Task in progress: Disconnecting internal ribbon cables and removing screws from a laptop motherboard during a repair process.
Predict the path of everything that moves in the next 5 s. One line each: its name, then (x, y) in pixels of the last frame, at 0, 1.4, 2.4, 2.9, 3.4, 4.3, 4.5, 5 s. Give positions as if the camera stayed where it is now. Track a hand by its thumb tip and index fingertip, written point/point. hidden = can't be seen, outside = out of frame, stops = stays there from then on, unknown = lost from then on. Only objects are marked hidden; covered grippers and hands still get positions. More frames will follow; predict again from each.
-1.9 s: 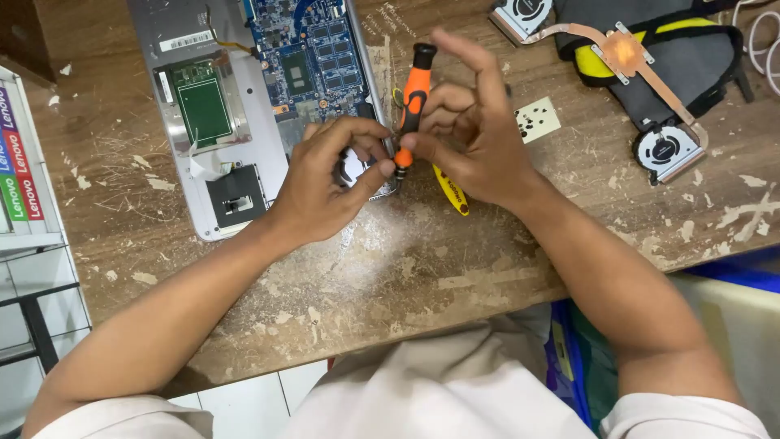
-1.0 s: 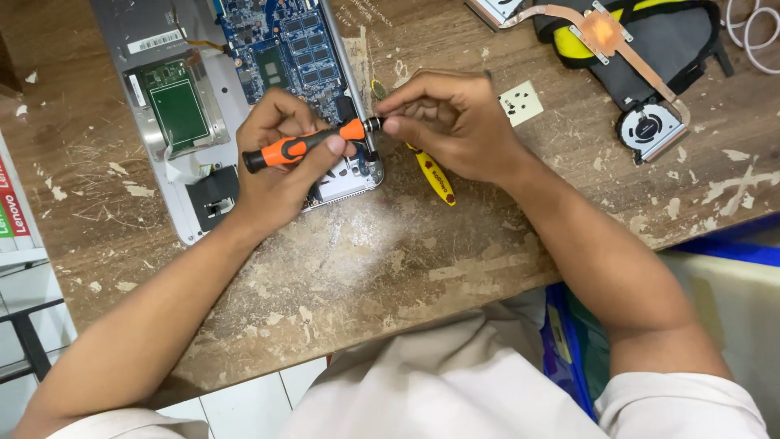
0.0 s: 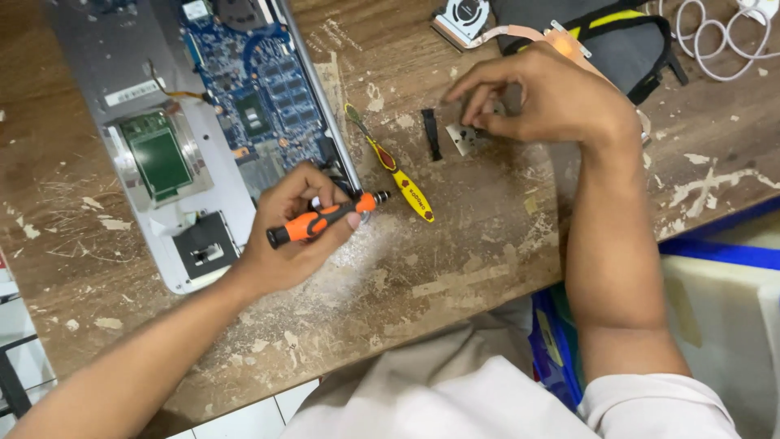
orange and black screwdriver: (327, 218) (268, 179) (358, 107) (400, 131) (392, 133) hidden hidden hidden
left hand: (357, 217)/(330, 210) (323, 152)/(316, 184) (320, 139)/(322, 131) (322, 135)/(326, 126) (320, 139)/(332, 133) (307, 139)/(306, 123) (298, 137)/(302, 121) (295, 134)/(300, 120)
right hand: (480, 124)/(446, 104) (347, 191)/(346, 184) (391, 107)/(359, 92) (404, 140)/(395, 133) (393, 147)/(397, 132) (343, 137)/(331, 116) (333, 141)/(331, 127) (330, 132)/(335, 125)

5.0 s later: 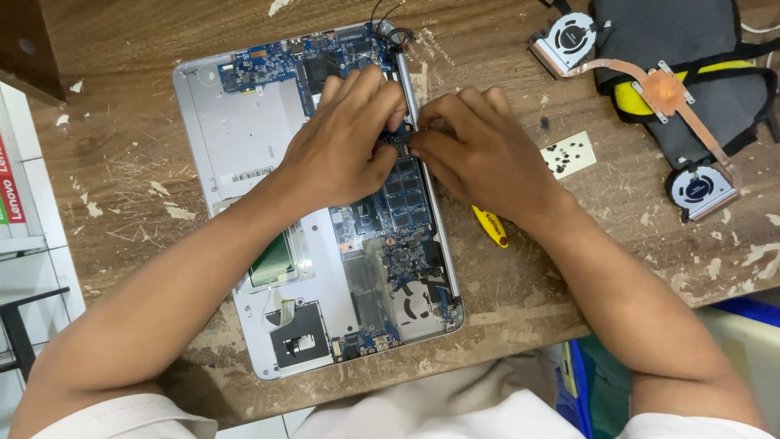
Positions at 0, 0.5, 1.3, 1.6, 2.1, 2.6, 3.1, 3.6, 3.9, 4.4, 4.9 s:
left hand: (373, 144)/(386, 133) (376, 144)/(386, 132) (371, 140)/(389, 132) (378, 140)/(394, 145) (377, 136)/(393, 148) (424, 219)/(416, 221) (420, 216)/(405, 220) (421, 212)/(398, 219) (414, 215)/(388, 223) (416, 223)/(392, 227) (418, 224)/(403, 227)
right hand: (412, 148)/(419, 141) (423, 154)/(422, 141) (423, 151)/(423, 140) (426, 152)/(421, 139) (454, 150)/(454, 134) (440, 227)/(440, 224) (435, 228)/(431, 221) (435, 233)/(429, 227) (430, 225)/(430, 229) (438, 223)/(432, 231) (439, 227)/(435, 223)

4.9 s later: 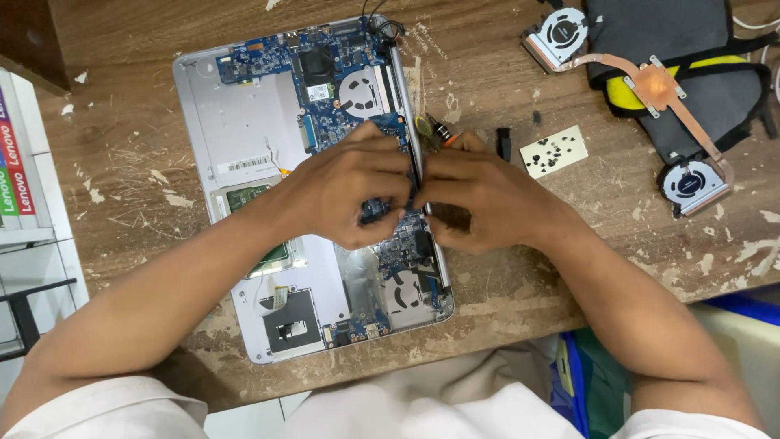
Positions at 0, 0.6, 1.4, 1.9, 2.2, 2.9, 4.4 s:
flat black pry tool: (503, 145) (499, 145) (494, 145) (471, 192) (449, 211) (456, 202) (456, 189)
left hand: (405, 211)/(391, 214) (411, 204)/(409, 207) (423, 224)/(419, 206) (404, 217)/(427, 202) (393, 212)/(423, 202) (395, 214)/(423, 204) (397, 211)/(415, 206)
right hand: (426, 214)/(423, 210) (461, 189)/(446, 182) (512, 166)/(486, 121) (459, 202)/(463, 187) (434, 223)/(440, 213) (436, 211)/(454, 203) (437, 195)/(448, 187)

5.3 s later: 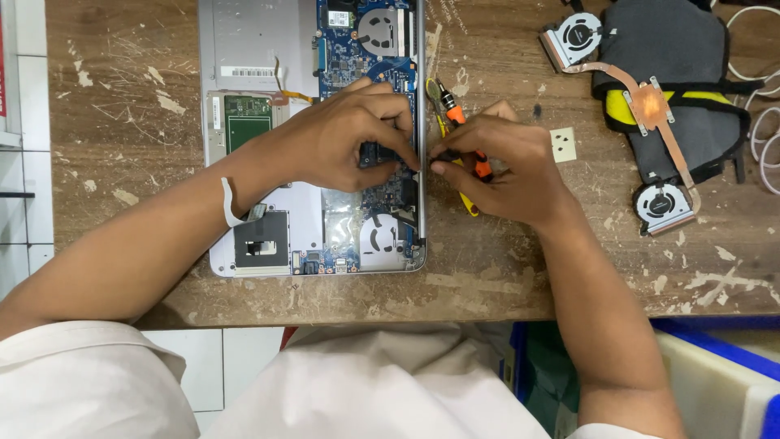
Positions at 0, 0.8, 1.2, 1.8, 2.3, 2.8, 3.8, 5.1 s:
flat black pry tool: (448, 156) (449, 153) (443, 165) (441, 163) (441, 164) (441, 162) (439, 144) (444, 127)
right hand: (429, 167)/(442, 160) (430, 164)/(443, 154) (424, 179)/(431, 168) (420, 176)/(426, 163) (423, 178)/(436, 168) (420, 176)/(424, 166) (426, 157)/(433, 150) (431, 145)/(436, 140)

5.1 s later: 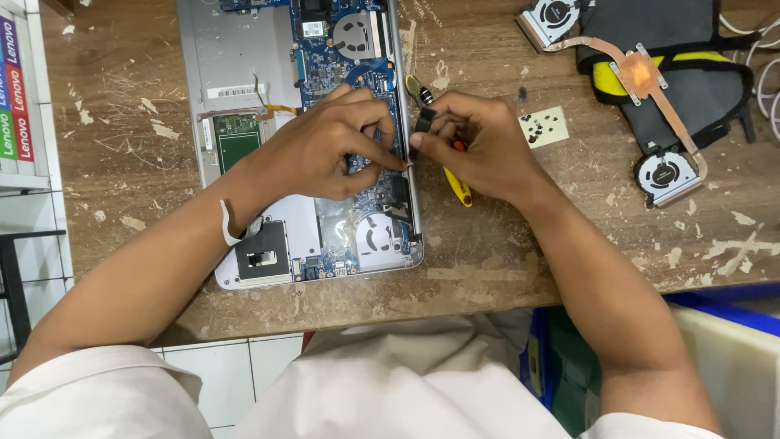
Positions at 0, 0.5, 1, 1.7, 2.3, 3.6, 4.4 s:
flat black pry tool: (424, 122) (418, 134) (427, 127) (423, 127) (423, 136) (418, 143) (420, 136)
right hand: (414, 141)/(417, 135) (412, 151)/(414, 141) (419, 144)/(421, 138) (409, 143)/(420, 138) (412, 155)/(420, 150) (407, 158)/(411, 148) (413, 151)/(415, 144)

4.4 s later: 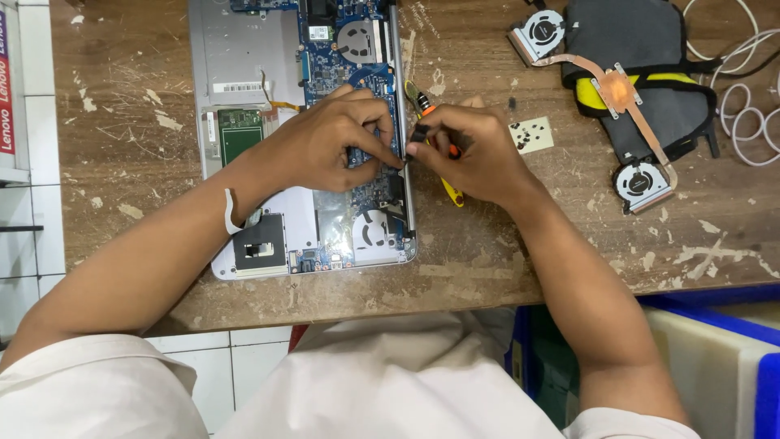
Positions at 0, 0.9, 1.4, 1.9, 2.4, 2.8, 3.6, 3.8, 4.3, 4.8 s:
flat black pry tool: (418, 135) (418, 132) (418, 133) (416, 143) (415, 148) (415, 151) (430, 148) (432, 156) (431, 150) (427, 150)
right hand: (411, 149)/(413, 142) (414, 146)/(417, 136) (411, 149)/(412, 140) (406, 161)/(409, 152) (405, 169)/(407, 158) (405, 172)/(405, 160) (418, 166)/(418, 156) (416, 173)/(426, 162) (411, 161)/(434, 156) (408, 160)/(427, 156)

